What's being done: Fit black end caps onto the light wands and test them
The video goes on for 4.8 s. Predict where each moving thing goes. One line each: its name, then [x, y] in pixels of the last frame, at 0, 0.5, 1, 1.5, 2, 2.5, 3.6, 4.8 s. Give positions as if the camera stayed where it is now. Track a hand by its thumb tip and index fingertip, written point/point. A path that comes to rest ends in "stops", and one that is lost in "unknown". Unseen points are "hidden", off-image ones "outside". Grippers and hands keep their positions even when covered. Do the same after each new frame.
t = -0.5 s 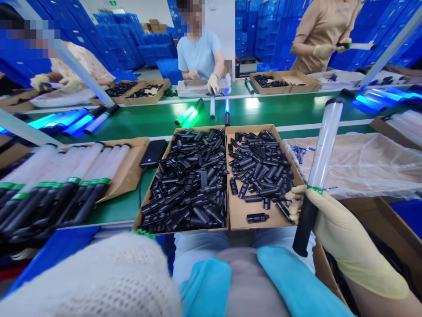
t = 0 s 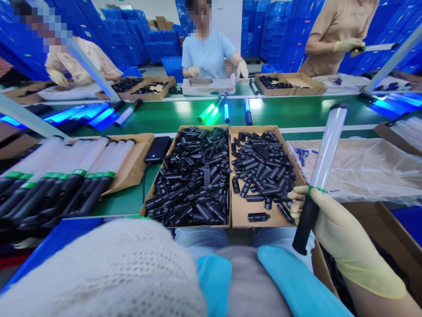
light wand with black handle and green ring: [318, 183] [289, 173] [224, 164] [160, 172] [207, 166] [233, 169] [234, 169] [200, 114]
black plastic battery cover cap: hidden hidden hidden hidden [225, 192] [247, 201] [233, 219] hidden
right hand: [312, 187]/[297, 189] [283, 172]/[274, 176] [277, 175]/[273, 171] [238, 188]/[238, 188] [229, 204]/[220, 183] [247, 201]/[243, 189] [238, 214]/[227, 199] [195, 129]/[196, 124]

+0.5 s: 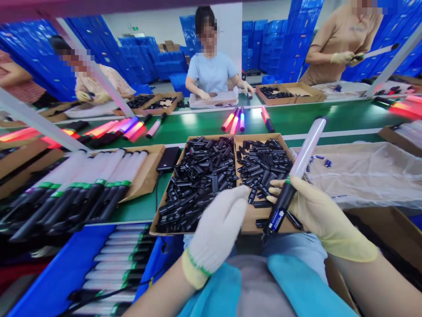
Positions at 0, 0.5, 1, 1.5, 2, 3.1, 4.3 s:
light wand with black handle and green ring: [293, 178] [232, 171] [176, 179] [217, 173] [240, 175] [241, 175] [207, 125]
black plastic battery cover cap: hidden hidden hidden [234, 196] [254, 205] [243, 221] hidden
left hand: [241, 202]/[245, 191] [213, 185]/[234, 191] [171, 193]/[189, 193] [214, 187]/[229, 195] [231, 189]/[251, 204] [234, 204]/[239, 196] [118, 203]/[140, 196]
right hand: [288, 177]/[279, 181] [282, 180]/[278, 176] [245, 194]/[245, 194] [238, 208]/[229, 188] [255, 205]/[251, 194] [248, 216]/[237, 203] [202, 139]/[204, 134]

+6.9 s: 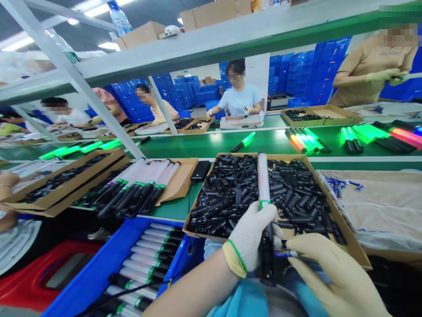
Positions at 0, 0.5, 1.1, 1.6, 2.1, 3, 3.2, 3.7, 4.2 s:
light wand with black handle and green ring: [265, 211] [260, 207] [275, 211] [283, 211] [278, 213] [267, 206] [263, 204] [234, 201] [201, 201]
small blue battery: [283, 254] [267, 245] [266, 249] [272, 245] hidden hidden hidden hidden hidden
small blue battery: hidden hidden [360, 184] [329, 202] [278, 239] hidden hidden hidden hidden
small blue battery: hidden hidden hidden hidden hidden [339, 185] [317, 194] [233, 240] [202, 232]
left hand: [277, 204]/[275, 212] [256, 198]/[267, 205] [271, 203]/[283, 215] [282, 202]/[293, 219] [280, 200]/[288, 218] [266, 196]/[275, 211] [263, 195]/[269, 205] [235, 193]/[242, 202] [198, 193]/[210, 201]
right hand: [293, 260]/[286, 248] [280, 262]/[268, 256] [357, 183]/[358, 184] [331, 204]/[325, 195] [306, 261]/[288, 260] [335, 184]/[340, 190] [318, 192]/[315, 188] [244, 243]/[232, 235] [239, 194]/[240, 192]

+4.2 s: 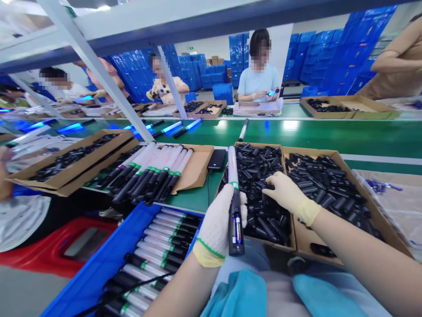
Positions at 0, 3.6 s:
left hand: [230, 185]/[244, 195] [150, 165]/[140, 162]

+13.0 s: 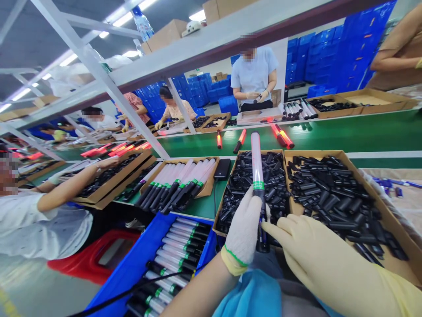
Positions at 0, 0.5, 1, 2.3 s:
light wand with black handle and green ring: [258, 189] [222, 183] [242, 191] [230, 185]
small blue battery: [262, 229] [229, 214] [246, 224] [235, 215]
left hand: [263, 195]/[266, 189] [224, 187]/[229, 188] [241, 195]/[246, 196] [228, 188]/[234, 189]
right hand: [288, 242]/[265, 232] [308, 200]/[300, 196] [278, 199]/[271, 185] [284, 189]/[278, 188]

